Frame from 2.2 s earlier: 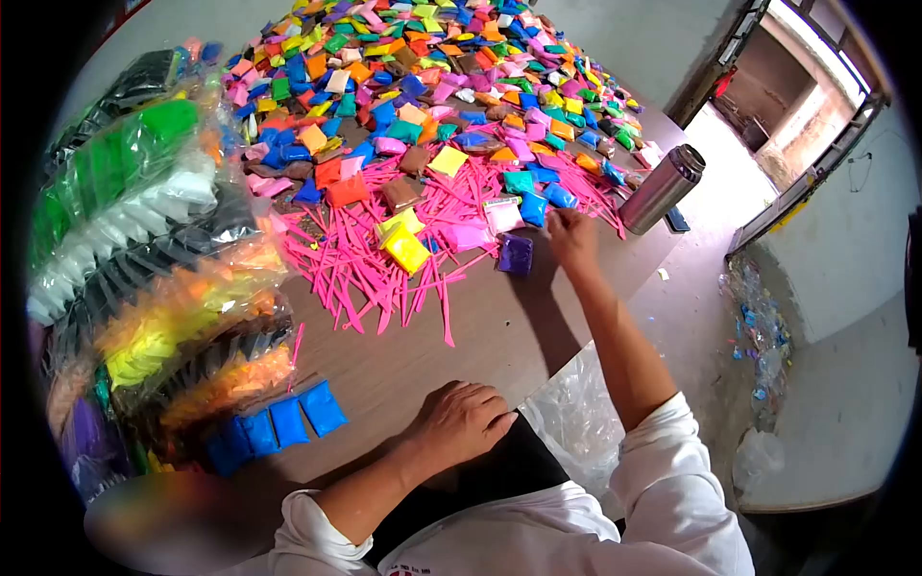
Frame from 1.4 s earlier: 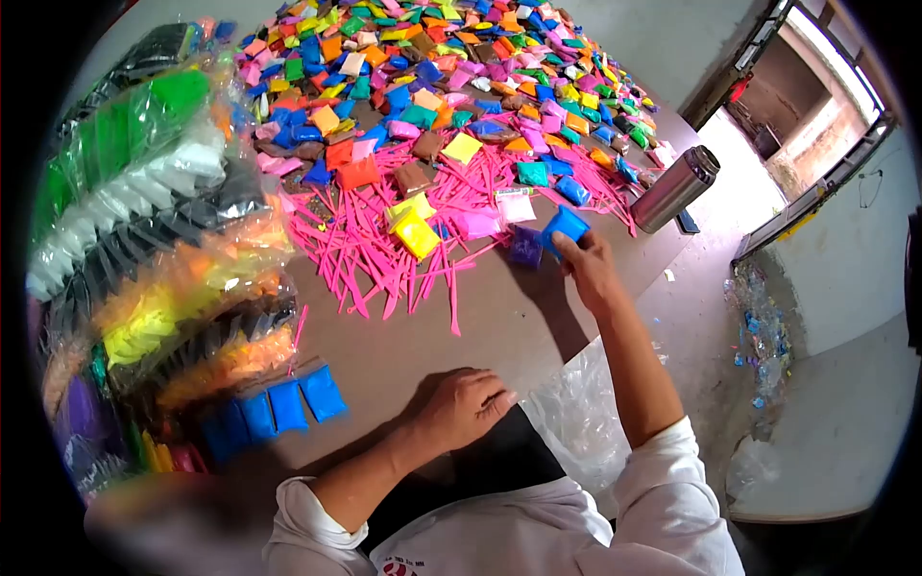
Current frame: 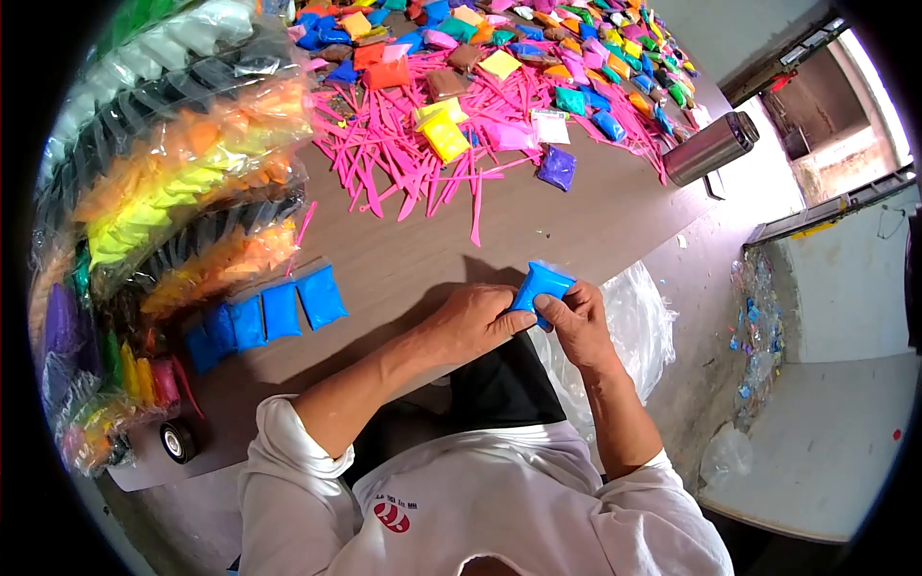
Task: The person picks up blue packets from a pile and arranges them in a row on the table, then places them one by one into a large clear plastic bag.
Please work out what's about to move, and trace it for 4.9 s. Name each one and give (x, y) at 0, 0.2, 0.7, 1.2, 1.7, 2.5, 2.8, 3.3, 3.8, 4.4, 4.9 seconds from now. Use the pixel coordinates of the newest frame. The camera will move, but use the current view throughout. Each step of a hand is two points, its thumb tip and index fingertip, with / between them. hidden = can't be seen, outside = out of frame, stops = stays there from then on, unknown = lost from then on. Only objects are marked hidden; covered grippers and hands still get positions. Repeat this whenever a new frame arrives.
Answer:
blue packet: (542, 292) (544, 295) (401, 279) (359, 280) stops
blue packet: (608, 125) (608, 125) (608, 125) (608, 125) (608, 125) (608, 116) (612, 155) (601, 202) (603, 190) (605, 188) hidden
left hand: (531, 320)/(512, 317) (530, 324)/(515, 317) (519, 332)/(533, 311) (524, 322)/(527, 312) (529, 327)/(515, 320) (530, 326)/(512, 325) (532, 319)/(513, 319) (530, 322)/(513, 320) (528, 322)/(515, 319) (526, 324)/(511, 322) (521, 326)/(507, 323)
right hand: (539, 297)/(528, 274) (536, 298)/(529, 282) (402, 287)/(411, 264) (364, 274)/(365, 236) (442, 188)/(447, 181) (608, 121)/(616, 117) (611, 156)/(610, 149) (595, 201)/(597, 194) (602, 189)/(600, 191) (603, 184)/(599, 193) (540, 55)/(539, 51)

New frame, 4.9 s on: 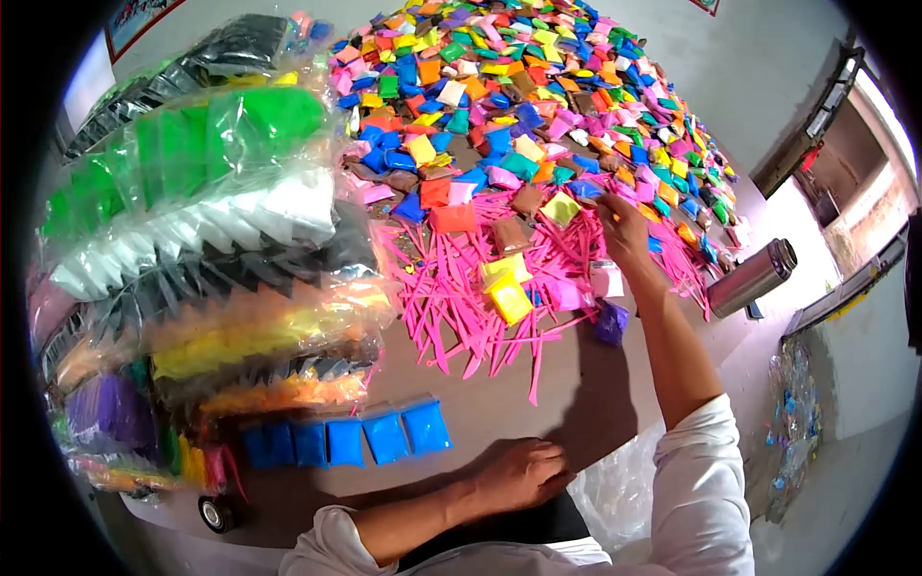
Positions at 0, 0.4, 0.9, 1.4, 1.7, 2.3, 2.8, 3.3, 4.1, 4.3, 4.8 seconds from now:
blue packet: (498, 141) (498, 141) (498, 141) (493, 142) (519, 152) (587, 395) (582, 448) (507, 420) (467, 421) stops
teal packet: (519, 166) (513, 163) (539, 171) stops
right hand: (600, 207)/(599, 200) (520, 183)/(511, 166) (543, 152)/(543, 151) (486, 144)/(506, 142) (510, 155)/(513, 156) (585, 388)/(580, 395) (585, 451)/(573, 443) (510, 425)/(505, 410) (485, 392)/(487, 386) (486, 392)/(488, 395) (495, 388)/(496, 391)

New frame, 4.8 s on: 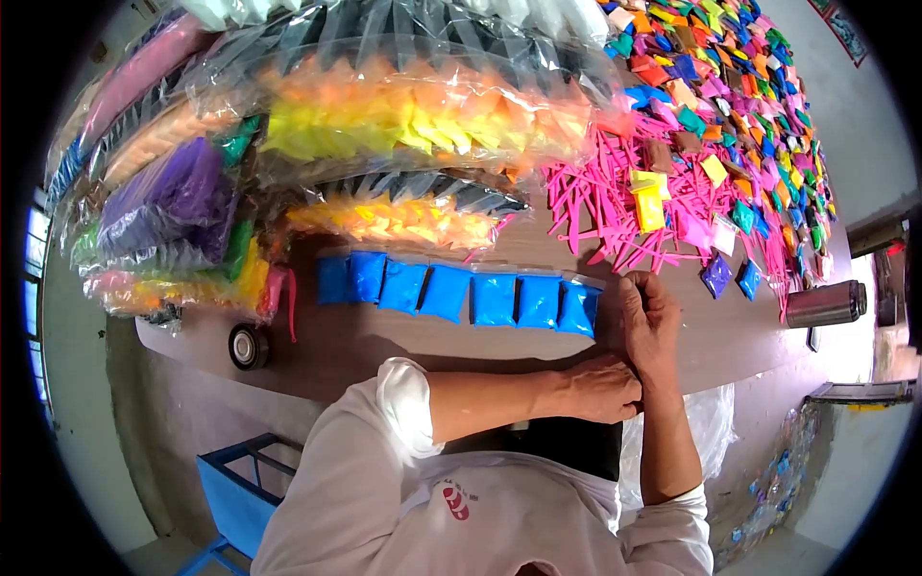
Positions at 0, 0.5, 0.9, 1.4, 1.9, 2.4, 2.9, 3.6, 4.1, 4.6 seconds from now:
blue packet: (635, 96) (635, 96) (635, 96) (635, 96) (635, 96) (635, 96) (635, 96) (635, 96) (635, 96) (674, 99)
right hand: (624, 281)/(620, 286) (628, 282)/(624, 285) (630, 281)/(626, 284) (628, 284)/(625, 287) (598, 305)/(609, 293) (595, 303)/(605, 297) (624, 282)/(623, 283) (629, 273)/(629, 270) (652, 94)/(648, 78) (667, 105)/(671, 89)

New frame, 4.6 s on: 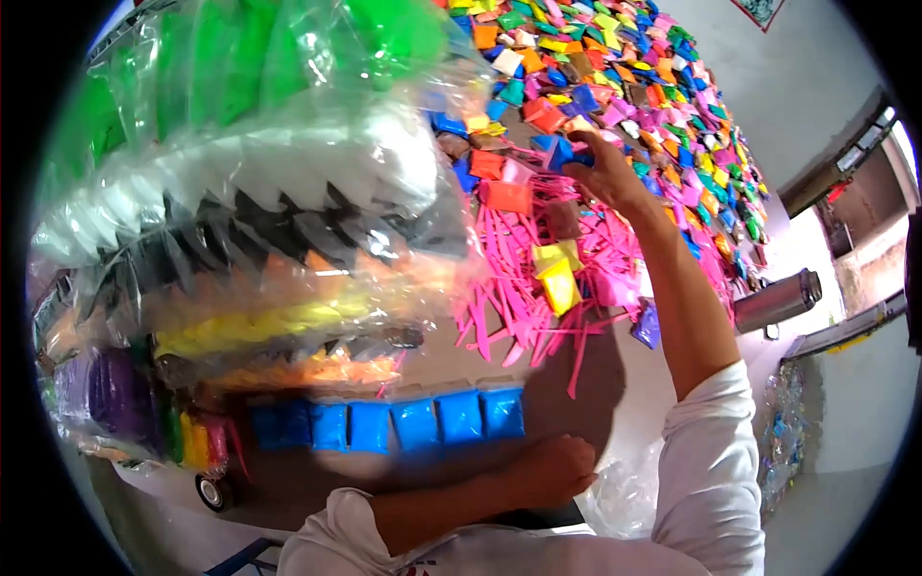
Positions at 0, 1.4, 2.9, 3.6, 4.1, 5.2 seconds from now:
blue packet: (571, 156) (593, 413) (546, 409) stops
blue packet: (545, 143) (545, 143) (542, 144) (618, 379) (610, 451) (618, 454)
left hand: (591, 479)/(582, 474) (592, 481)/(584, 477) (591, 484)/(578, 480) (600, 463)/(591, 460) (603, 475)/(600, 463) (600, 476)/(585, 468)
right hand: (563, 164)/(566, 142) (600, 409)/(595, 403) (558, 150)/(551, 142) (638, 369)/(627, 375) (610, 456)/(605, 444) (613, 461)/(612, 446)

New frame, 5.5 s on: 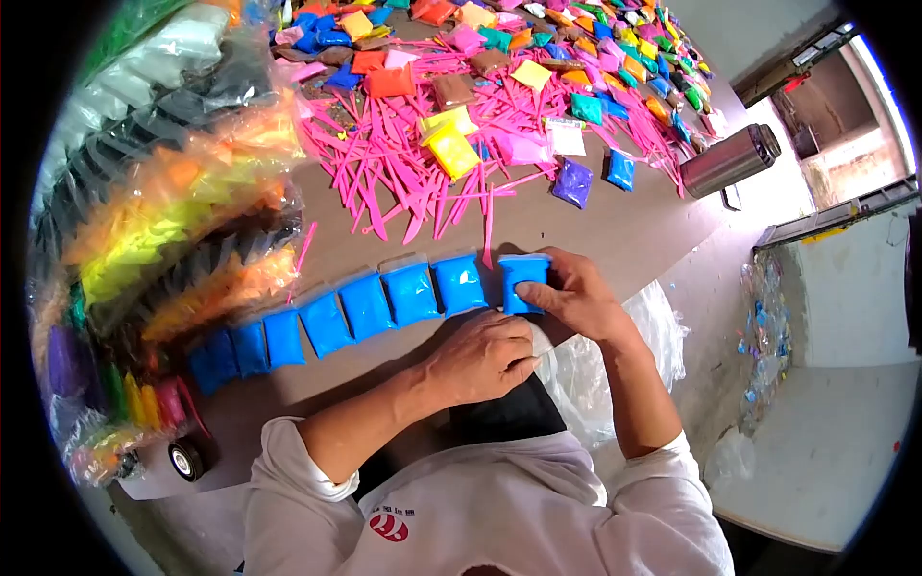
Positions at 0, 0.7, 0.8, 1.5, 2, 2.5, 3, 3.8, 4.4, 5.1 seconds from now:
blue packet: (619, 168) (619, 168) (619, 168) (619, 168) (618, 171) (613, 232) (541, 267) stops
blue packet: (524, 284) (494, 260) (500, 247) (498, 276) stops
blue packet: (612, 107) (612, 107) (612, 107) (612, 107) (612, 107) (612, 107) (612, 107) (612, 107) (627, 96) (590, 271)
right hand: (520, 286)/(521, 270) (499, 261)/(501, 233) (506, 248)/(507, 225) (511, 273)/(529, 255) (618, 172)/(631, 171) (615, 232)/(609, 220) (538, 270)/(545, 251) (632, 131)/(629, 121) (635, 94)/(630, 102) (588, 282)/(590, 261)

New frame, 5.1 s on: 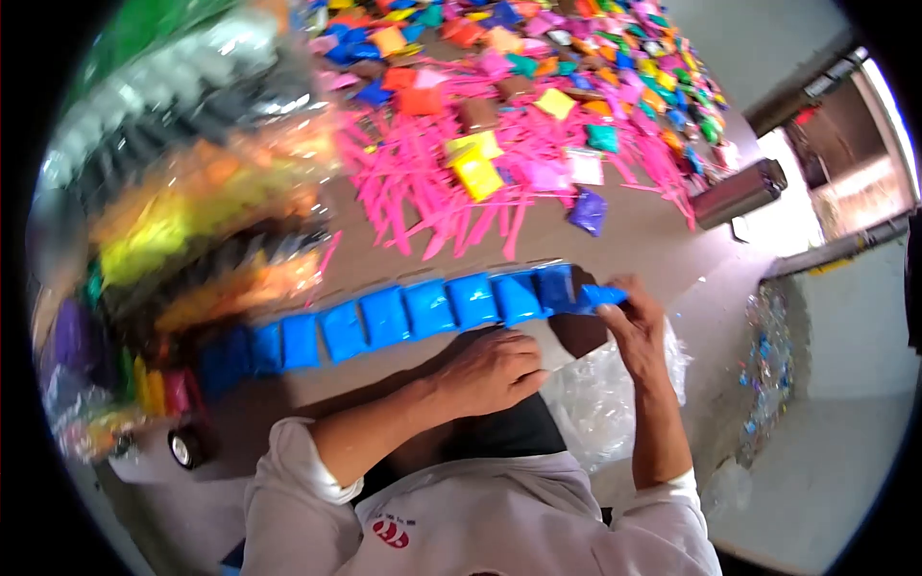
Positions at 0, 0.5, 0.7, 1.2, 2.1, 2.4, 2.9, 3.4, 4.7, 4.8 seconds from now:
blue packet: (601, 297) (607, 306) (599, 288) (588, 278) stops
left hand: (541, 375)/(523, 372) (539, 382)/(528, 374) (539, 381)/(531, 372) (540, 382)/(527, 373) (537, 383)/(528, 376) (538, 374)/(547, 356) (532, 377)/(539, 366) (519, 383)/(519, 372) (536, 394)/(530, 379) (540, 396)/(544, 378)
right hand: (598, 306)/(601, 287) (619, 308)/(616, 296) (605, 286)/(612, 277) (578, 296)/(593, 283) (482, 312)/(485, 282) (416, 322)/(418, 296) (347, 343)/(347, 322) (299, 364)/(282, 336) (463, 450)/(443, 437) (562, 427)/(514, 423)

